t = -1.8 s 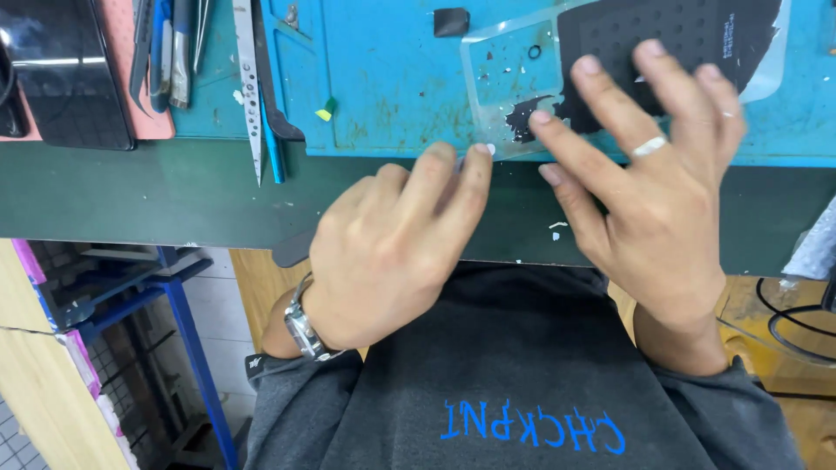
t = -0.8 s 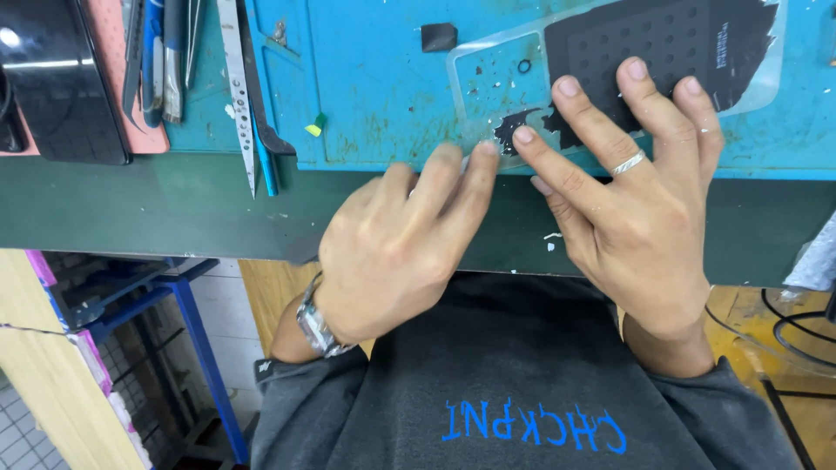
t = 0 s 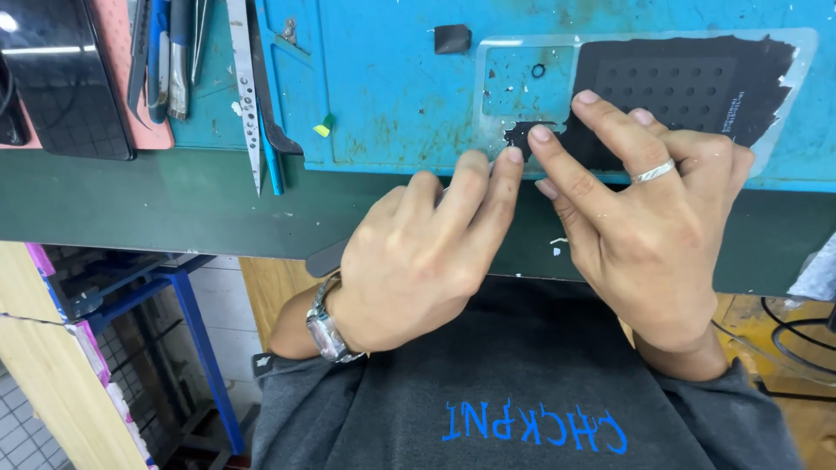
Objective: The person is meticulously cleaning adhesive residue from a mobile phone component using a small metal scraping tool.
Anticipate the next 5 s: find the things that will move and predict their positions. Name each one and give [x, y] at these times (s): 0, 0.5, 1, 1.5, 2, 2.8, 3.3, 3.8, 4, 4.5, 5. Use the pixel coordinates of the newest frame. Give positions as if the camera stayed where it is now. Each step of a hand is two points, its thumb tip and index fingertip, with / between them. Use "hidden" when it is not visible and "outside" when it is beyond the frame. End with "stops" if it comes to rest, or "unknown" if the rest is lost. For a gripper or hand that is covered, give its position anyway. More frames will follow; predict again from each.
clear phone back cover with black film: [637, 102] [640, 102] [641, 99] [636, 105] [637, 104] [627, 117] [606, 125] [620, 79] [622, 113] [581, 116] [589, 90]
black-handled metal scraper: [329, 258] [325, 260] [315, 244] [319, 253] [322, 257] [313, 181] [297, 122] [309, 163] [310, 147] [407, 113] [266, 54]
left hand: [483, 192]/[513, 150] [476, 182]/[503, 142] [480, 176]/[497, 155] [475, 195]/[499, 161] [475, 184]/[502, 157] [492, 156]/[517, 134] [476, 128]/[486, 121] [515, 126]/[507, 122] [499, 127]/[505, 125] [464, 119]/[467, 108] [474, 106]/[471, 109]
right hand: [545, 169]/[533, 135] [542, 167]/[535, 120] [541, 172]/[530, 123] [537, 177]/[527, 125] [547, 172]/[530, 126] [543, 174]/[545, 121] [567, 155]/[552, 122] [576, 123]/[570, 85] [571, 161]/[579, 112] [550, 154]/[542, 113] [541, 111]/[557, 50]

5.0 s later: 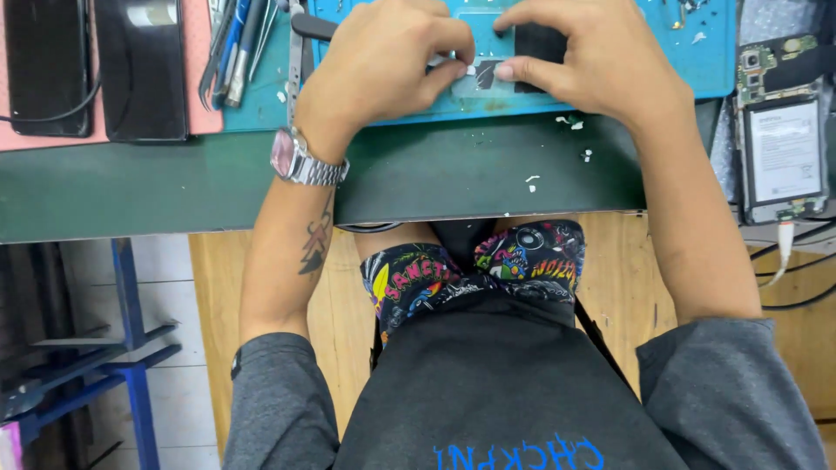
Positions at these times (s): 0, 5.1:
left hand: [458, 62]/[456, 65] outside
right hand: [501, 71]/[505, 30] [558, 8]/outside

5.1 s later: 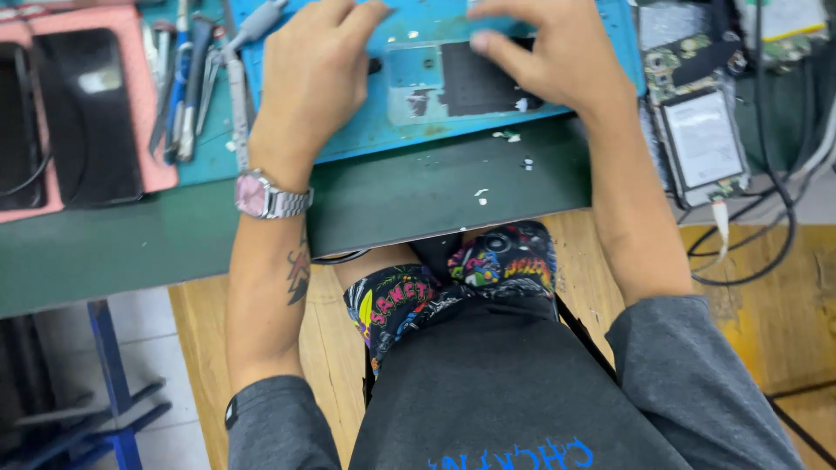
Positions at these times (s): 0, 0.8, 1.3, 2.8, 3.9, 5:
clear phone back cover with black film: [468, 81] [455, 79] [403, 73] stops
black-handled metal scraper: hidden [256, 103] [312, 191] [338, 193] [352, 201] [336, 198]
left hand: [341, 41]/[385, 5] [401, 62]/[410, 52] [424, 144]/[438, 125] [441, 133]/[447, 110] [450, 141]/[454, 105] [437, 139]/[447, 120]
right hand: [478, 38]/[478, 15] [498, 142]/[497, 107] [470, 118]/[468, 91] stops

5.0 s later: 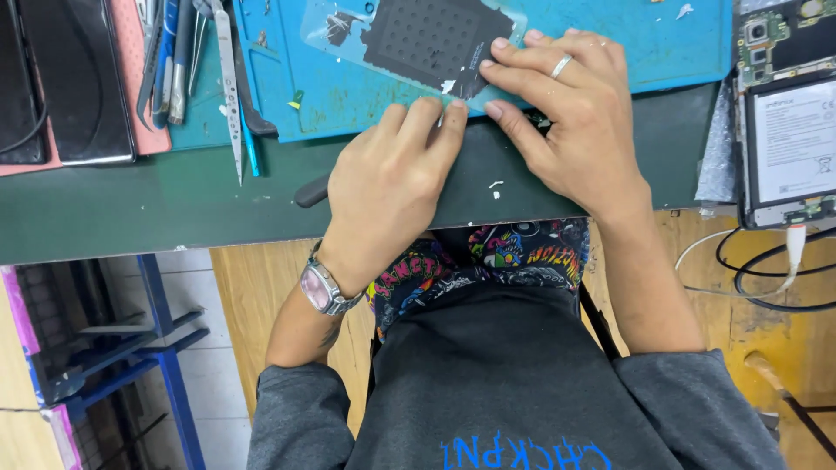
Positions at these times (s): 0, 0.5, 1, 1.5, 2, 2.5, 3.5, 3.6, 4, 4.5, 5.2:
clear phone back cover with black film: [415, 37] [417, 19] [409, 26] [416, 23] [415, 27] [418, 22] [417, 29] [416, 31] [417, 32] [416, 36] [384, 49]
black-handled metal scraper: [316, 191] [307, 176] [329, 169] [321, 186] [319, 185] [318, 187] [328, 178] [325, 188] [324, 182] [328, 173] [207, 250]
left hand: [439, 128]/[454, 105] [437, 111]/[448, 91] [464, 94]/[464, 78] [449, 115]/[459, 94] [450, 114]/[457, 90] [449, 123]/[458, 96] [460, 110]/[467, 86] [447, 118]/[460, 98] [456, 113]/[466, 94] [445, 100]/[466, 76] [332, 190]/[356, 176]
right hand: [487, 100]/[486, 69] [488, 97]/[487, 67] [489, 99]/[484, 72] [488, 97]/[492, 62] [486, 98]/[488, 69] [487, 99]/[488, 69] [492, 97]/[489, 66] [489, 100]/[489, 68] [490, 97]/[489, 66] [489, 98]/[490, 64] [508, 146]/[509, 162]

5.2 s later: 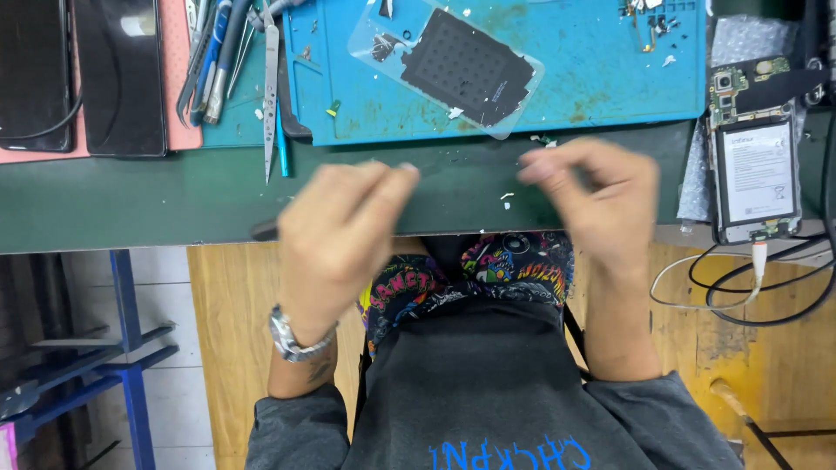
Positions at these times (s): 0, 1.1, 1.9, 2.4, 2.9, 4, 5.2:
clear phone back cover with black film: [447, 63] [453, 68] [450, 73] [451, 75] [458, 71] [456, 74] [451, 97]
black-handled metal scraper: [269, 230] [286, 165] [287, 165] [293, 167] [294, 147] hidden [232, 134]
left hand: [385, 183]/[407, 171] [374, 84]/[389, 76] [375, 88]/[389, 81] [378, 87]/[394, 72] [383, 73]/[398, 63] unknown
right hand: [532, 157]/[531, 171] [482, 144]/[487, 118] [482, 140]/[486, 118] [482, 140]/[486, 117] [482, 140]/[486, 117] [467, 154]/[481, 113] [467, 163]/[468, 141]

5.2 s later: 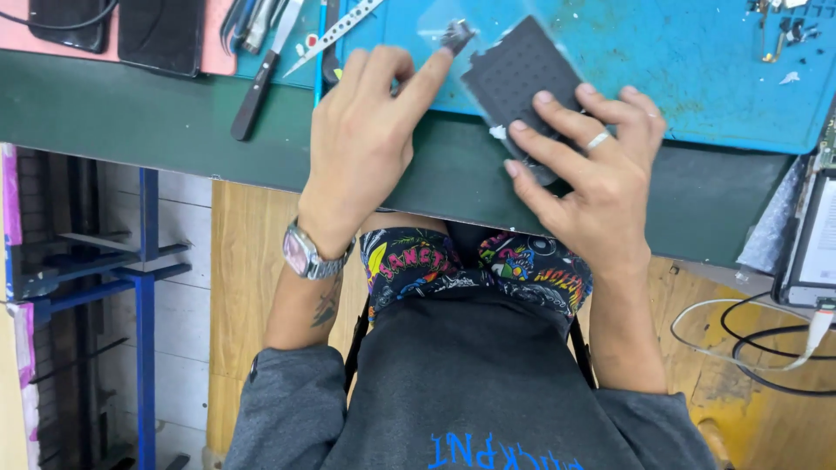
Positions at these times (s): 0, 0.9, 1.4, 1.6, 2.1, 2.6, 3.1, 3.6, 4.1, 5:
thin metal craft knife: [396, 86] [401, 118] [404, 128] [404, 127] [419, 133] [420, 143] [421, 144] [422, 152] [420, 149] [435, 139]
left hand: [386, 83]/[438, 55] [405, 113]/[423, 92] [406, 126]/[426, 103] [406, 128]/[426, 104] [416, 136]/[437, 112] [421, 144]/[434, 116] [422, 145]/[435, 117] [431, 151]/[441, 117] [427, 149]/[436, 115] [435, 152]/[441, 116]

